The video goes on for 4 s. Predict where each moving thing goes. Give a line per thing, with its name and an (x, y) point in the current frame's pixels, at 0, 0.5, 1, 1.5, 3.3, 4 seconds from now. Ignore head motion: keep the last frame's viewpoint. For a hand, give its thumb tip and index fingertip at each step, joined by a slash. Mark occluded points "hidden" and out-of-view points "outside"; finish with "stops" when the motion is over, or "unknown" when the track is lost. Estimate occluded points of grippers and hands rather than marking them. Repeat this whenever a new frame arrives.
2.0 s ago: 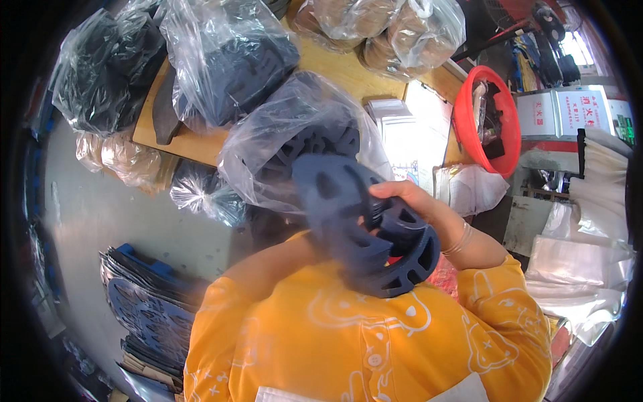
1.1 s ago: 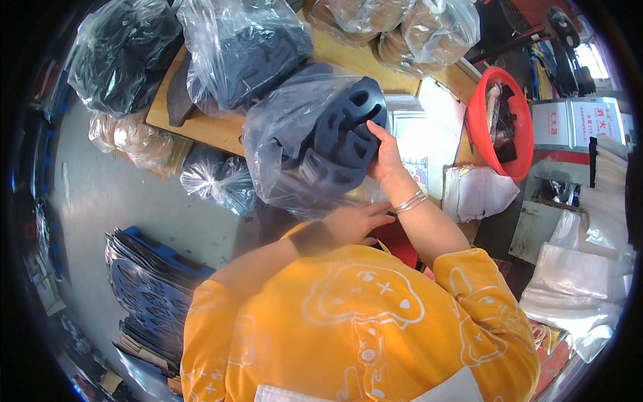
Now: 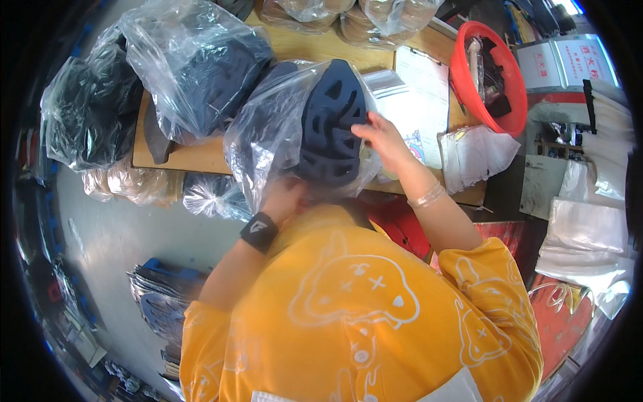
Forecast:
stack of navy cut-out shoe uppers: (333, 125) (325, 121) (320, 114) (319, 125) (320, 132) (328, 132)
clear plastic bag of navy shoe uppers: (286, 136) (286, 128) (294, 126) (306, 128) (305, 127) (296, 127)
left hand: (305, 184)/(307, 184) (297, 189)/(301, 182) (279, 105)/(292, 71) (283, 45)/(276, 48) (343, 82)/(327, 81) (339, 82)/(325, 80)
right hand: (354, 126)/(355, 120) (337, 150)/(335, 140) (329, 80)/(342, 65) (304, 96)/(302, 74) (371, 61)/(373, 62) (359, 69)/(362, 69)

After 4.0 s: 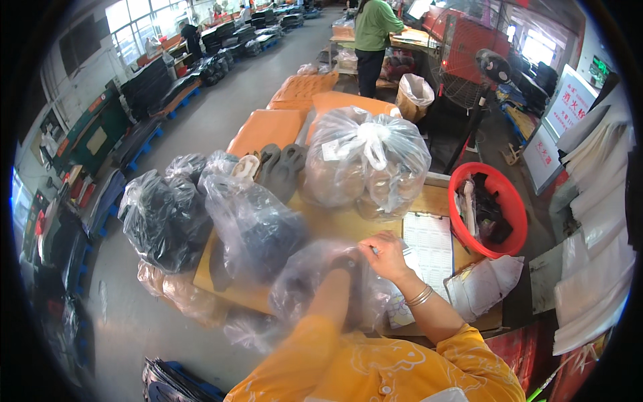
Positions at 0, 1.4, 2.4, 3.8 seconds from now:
stack of navy cut-out shoe uppers: (354, 291) (337, 284) (327, 288) (312, 287)
clear plastic bag of navy shoe uppers: (327, 286) (327, 282) (322, 286) (303, 293)
left hand: (360, 251)/(350, 250) (327, 280)/(319, 271) (297, 268)/(299, 265) (271, 345)/(259, 333)
right hand: (363, 246)/(364, 245) (348, 276)/(357, 260) (332, 257)/(330, 259) (320, 243)/(327, 240)

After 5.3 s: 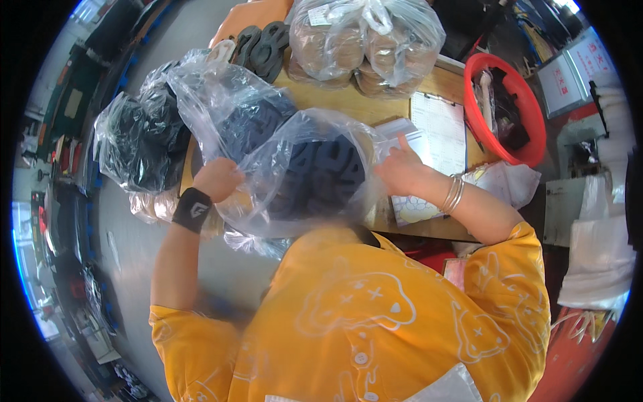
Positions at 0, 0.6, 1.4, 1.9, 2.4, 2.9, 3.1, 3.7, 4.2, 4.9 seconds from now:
clear plastic bag of navy shoe uppers: (309, 173) (316, 178) (319, 213) (303, 168) (308, 161) (318, 163) (323, 165) (317, 151) (326, 136) (327, 130)
clear plastic bag of navy shoe uppers: (236, 113) (236, 113) (236, 113) (236, 113) (236, 113) (236, 113) (236, 113) (246, 122) (218, 96) (231, 85)
left hand: (248, 173)/(236, 169) (243, 150)/(250, 113) (344, 146)/(357, 123) (336, 193)/(313, 142) (353, 192)/(353, 156) (314, 196)/(304, 170) (296, 200)/(292, 173) (243, 108)/(245, 101) (270, 159)/(275, 141) (294, 140)/(311, 129)
right hand: (391, 191)/(387, 176) (416, 197)/(422, 195) (329, 180)/(314, 121) (309, 133)/(294, 128) (318, 187)/(307, 159) (312, 196)/(302, 173) (305, 200)/(303, 184) (310, 160)/(303, 150) (286, 160)/(289, 136) (293, 133)/(291, 117)

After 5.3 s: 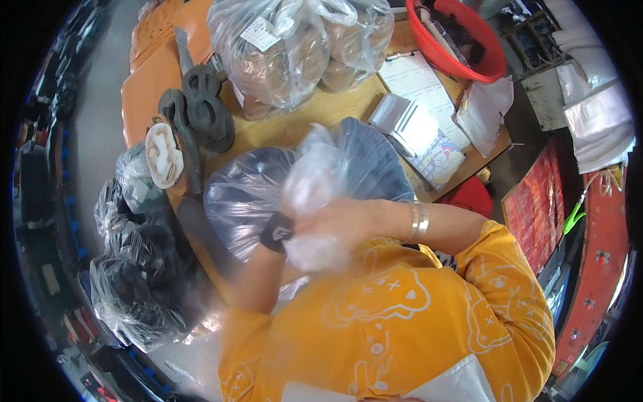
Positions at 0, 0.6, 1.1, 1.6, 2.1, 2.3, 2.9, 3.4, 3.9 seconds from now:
clear plastic bag of navy shoe uppers: (367, 166) (359, 164) (365, 173) (360, 175) (366, 187) (359, 180) (355, 169) (358, 185) (354, 206)
clear plastic bag of navy shoe uppers: (253, 196) (250, 205) (258, 219) (249, 202) (261, 212) (258, 203) (250, 204) (248, 216) (248, 221)
left hand: (299, 176)/(308, 170) (309, 189)/(310, 173) (309, 187)/(322, 175) (313, 186)/(309, 172) (324, 216)/(318, 208) (311, 230)/(305, 219) (327, 192)/(310, 159) (315, 178)/(305, 156) (326, 165)/(328, 156)
right hand: (317, 249)/(306, 237) (316, 214)/(298, 184) (327, 227)/(328, 219) (316, 188)/(298, 185) (337, 184)/(352, 168) (337, 162)/(353, 153) (323, 211)/(330, 199) (330, 177)/(314, 170) (357, 161)/(355, 157)

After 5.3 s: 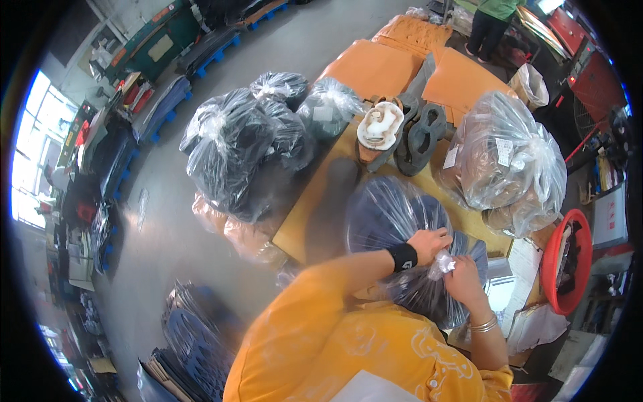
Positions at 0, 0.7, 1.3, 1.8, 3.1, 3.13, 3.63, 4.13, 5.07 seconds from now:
clear plastic bag of navy shoe uppers: (442, 283) (432, 281) (440, 278) (472, 294) (279, 385) (273, 378) (245, 311) (271, 292) (263, 343)
clear plastic bag of navy shoe uppers: (394, 219) (383, 216) (390, 212) (420, 238) outside (246, 401) (243, 335) (254, 279) (244, 333)
left hand: (441, 254)/(444, 246) (442, 261)/(446, 255) (424, 273)/(441, 257) (422, 267)/(424, 256) (251, 387)/(251, 382) (248, 384)/(248, 380) (253, 342)/(256, 343) (267, 294)/(269, 295) outside
right hand: (448, 273)/(447, 266) (455, 256)/(450, 253) (453, 260)/(450, 252) (463, 308)/(450, 301) (368, 306)/(380, 291) (367, 297)/(380, 281) (381, 271)/(396, 256) (383, 276)/(396, 259) outside

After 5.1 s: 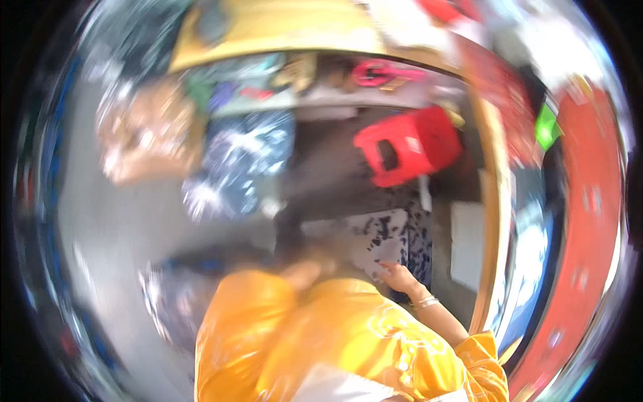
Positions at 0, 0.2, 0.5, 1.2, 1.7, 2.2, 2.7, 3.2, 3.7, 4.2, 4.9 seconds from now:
orange shoe-shaped cutting die: hidden (502, 358) (502, 358) (504, 357) outside outside outside outside (515, 380) (530, 308) (527, 305)
left hand: (340, 281)/(336, 280) (358, 270)/(355, 268) (473, 296)/(470, 296) (499, 329)/(519, 315) (471, 381)/(482, 375) (474, 382)/(484, 378) (496, 397)/(499, 389) (468, 373)/(484, 364) (482, 369)/(489, 365) (501, 300)/(508, 299) (503, 307)/(509, 304)
right hand: (366, 272)/(366, 262) (418, 320)/(422, 309) (467, 370)/(471, 367) (494, 354)/(501, 358) outside/(484, 400) outside outside/(503, 394) outside/(492, 397) (507, 389)/(514, 373) (518, 307)/(527, 304) (514, 300)/(524, 301)

